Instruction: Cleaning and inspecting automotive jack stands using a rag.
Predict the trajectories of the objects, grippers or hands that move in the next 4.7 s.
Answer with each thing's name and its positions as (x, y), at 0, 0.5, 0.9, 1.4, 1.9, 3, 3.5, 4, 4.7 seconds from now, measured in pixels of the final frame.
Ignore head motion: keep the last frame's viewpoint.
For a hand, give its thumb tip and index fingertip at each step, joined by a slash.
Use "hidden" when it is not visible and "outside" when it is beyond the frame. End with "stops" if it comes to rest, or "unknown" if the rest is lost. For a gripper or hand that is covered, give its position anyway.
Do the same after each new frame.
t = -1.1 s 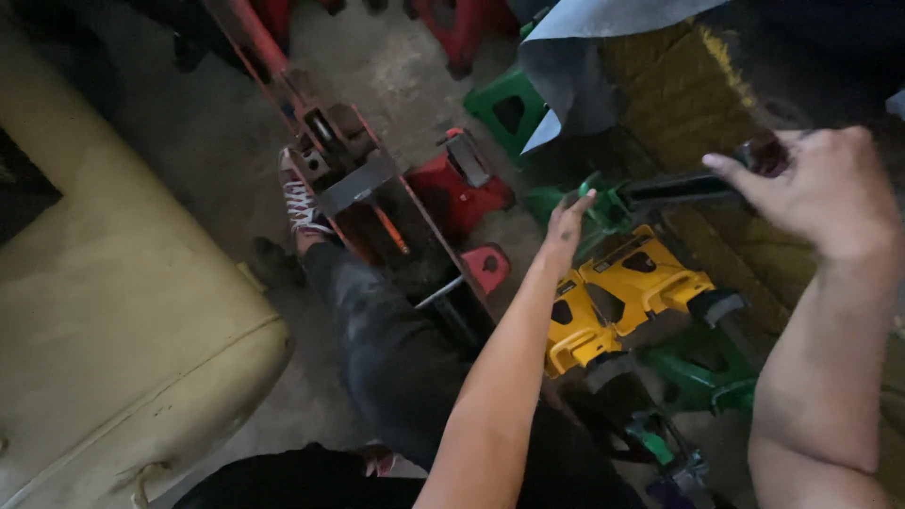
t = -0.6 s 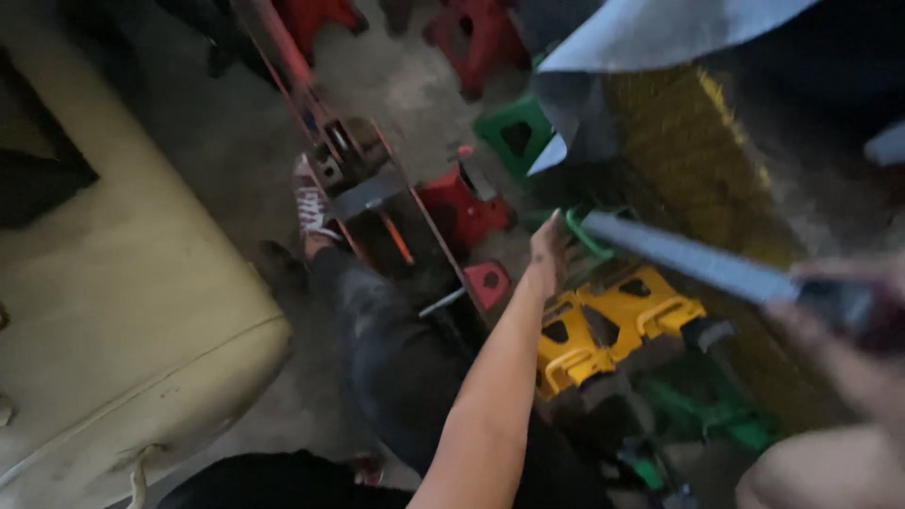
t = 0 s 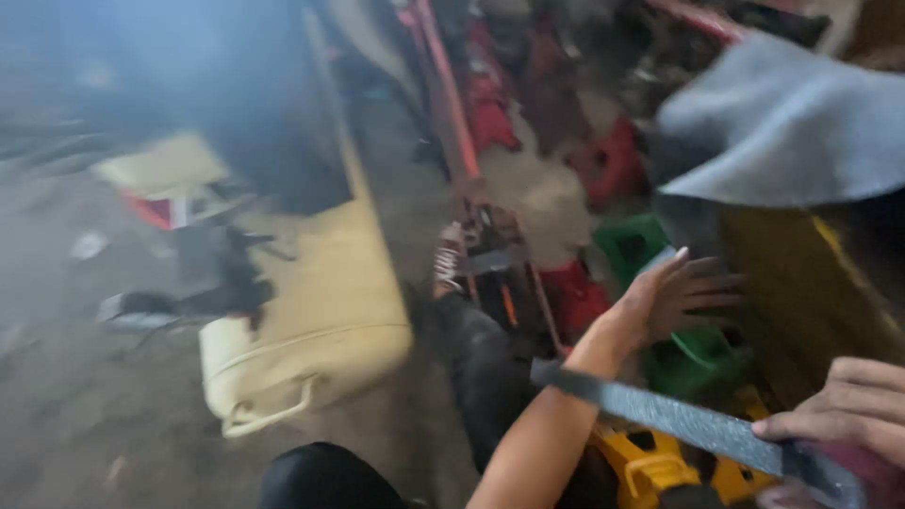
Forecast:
black toothed jack stand post: (686, 423) (428, 342) (330, 373) (342, 375) (352, 381) (331, 374) (305, 372) (310, 363) (327, 352)
maroon rag: (863, 471) (436, 205) (249, 297) (256, 388) (262, 319) (288, 273) (287, 275) (286, 268) (308, 262)
left hand: (680, 253)/(713, 268) (451, 352)/(465, 370) (314, 349)/(372, 350) (322, 390)/(332, 369) (324, 384)/(366, 380) (296, 373)/(352, 368) (275, 373)/(326, 357) (279, 366)/(339, 364) (297, 354)/(355, 358)
right hand: (773, 474)/(763, 411) (419, 255)/(420, 238) (279, 307)/(228, 269) (303, 388)/(264, 393) (315, 325)/(269, 321) (326, 301)/(289, 295) (292, 308)/(269, 280) (308, 285)/(278, 278) (320, 264)/(296, 251)

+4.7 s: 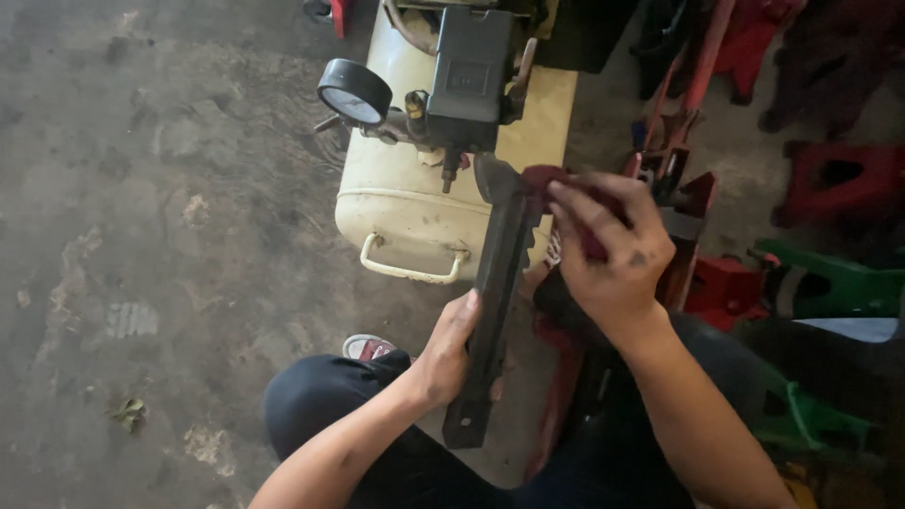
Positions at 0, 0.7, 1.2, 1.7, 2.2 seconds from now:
black toothed jack stand post: (493, 300) (492, 307) (476, 275) (513, 301) (520, 304)
maroon rag: (557, 198) (523, 230) (473, 347) (551, 232) (554, 240)
left hand: (469, 289)/(513, 317) (484, 300)/(515, 287) (439, 274)/(476, 276) (484, 283)/(535, 320) (494, 282)/(541, 319)
right hand: (560, 205)/(560, 181) (534, 263)/(527, 214) (479, 370)/(460, 334) (553, 254)/(554, 213) (565, 249)/(566, 216)

